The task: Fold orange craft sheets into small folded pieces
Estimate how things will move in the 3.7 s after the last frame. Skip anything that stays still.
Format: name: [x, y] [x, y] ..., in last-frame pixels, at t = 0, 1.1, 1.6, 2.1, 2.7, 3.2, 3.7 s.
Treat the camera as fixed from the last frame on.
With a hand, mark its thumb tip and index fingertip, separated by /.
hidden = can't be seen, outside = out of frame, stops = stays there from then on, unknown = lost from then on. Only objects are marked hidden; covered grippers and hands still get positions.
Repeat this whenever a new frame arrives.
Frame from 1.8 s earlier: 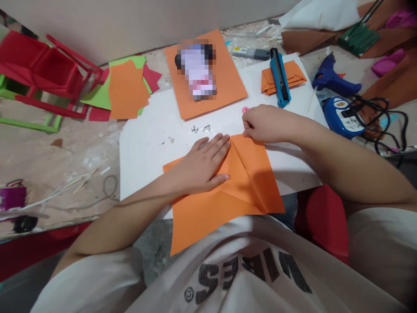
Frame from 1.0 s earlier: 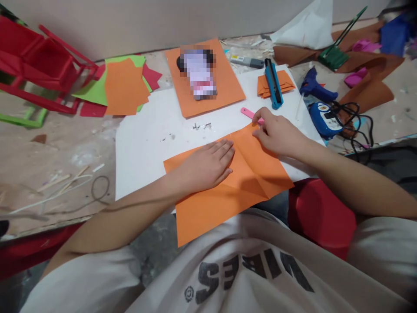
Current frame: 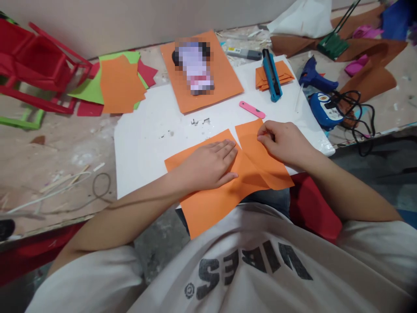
large orange craft sheet: [207, 187] [202, 162] stops
orange paper strip: [262, 156] [255, 150] [251, 148] [252, 148] [255, 149] [256, 149] [258, 148]
left hand: [236, 174]/[236, 149] [247, 188]/[241, 159] [240, 168]/[234, 145] [237, 167]/[232, 144] [238, 167]/[233, 144] [238, 168]/[234, 144] [242, 170]/[235, 144]
right hand: [259, 137]/[257, 139] [261, 142]/[258, 136] [261, 138]/[256, 140] [263, 140]/[257, 141] [264, 145]/[260, 146] [263, 150]/[262, 148] [264, 155]/[262, 149]

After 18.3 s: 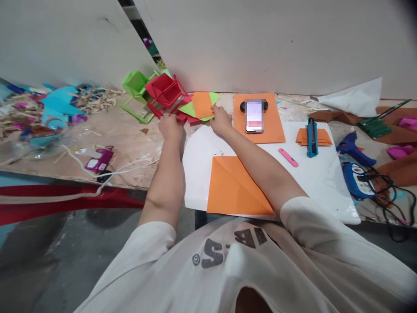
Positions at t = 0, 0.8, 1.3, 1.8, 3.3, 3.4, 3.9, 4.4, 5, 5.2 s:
stack of green and orange paper scraps: [199, 110] [200, 107] [198, 111] [204, 109] [204, 109] [204, 109] [204, 109] [204, 109] [207, 105] [205, 104]
red paper sheets: [189, 119] [197, 120] hidden hidden [212, 127] [213, 126] [214, 127] [213, 125] [221, 124] [221, 124]
right hand: [214, 120]/[211, 109] [213, 111]/[210, 117] [214, 101]/[205, 96] [233, 105]/[232, 114] [260, 150]/[254, 152] [259, 151]/[254, 153] [257, 152]/[253, 153] [256, 153]/[252, 155] stops

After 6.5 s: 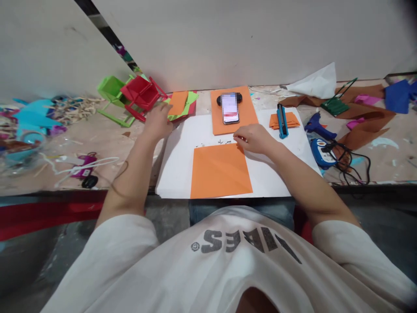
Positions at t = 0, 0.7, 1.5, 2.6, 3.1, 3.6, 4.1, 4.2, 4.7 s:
large orange craft sheet: [221, 170] [223, 169] [226, 160] [215, 119] [222, 131] [222, 133] [223, 138] [222, 136] [219, 134]
right hand: [236, 137]/[234, 140] [257, 165]/[247, 157] [259, 160]/[251, 148] [249, 113]/[250, 118] [245, 114]/[253, 113] [250, 104]/[251, 116] [264, 97]/[250, 125] [259, 100]/[248, 127] [235, 129]/[243, 118]

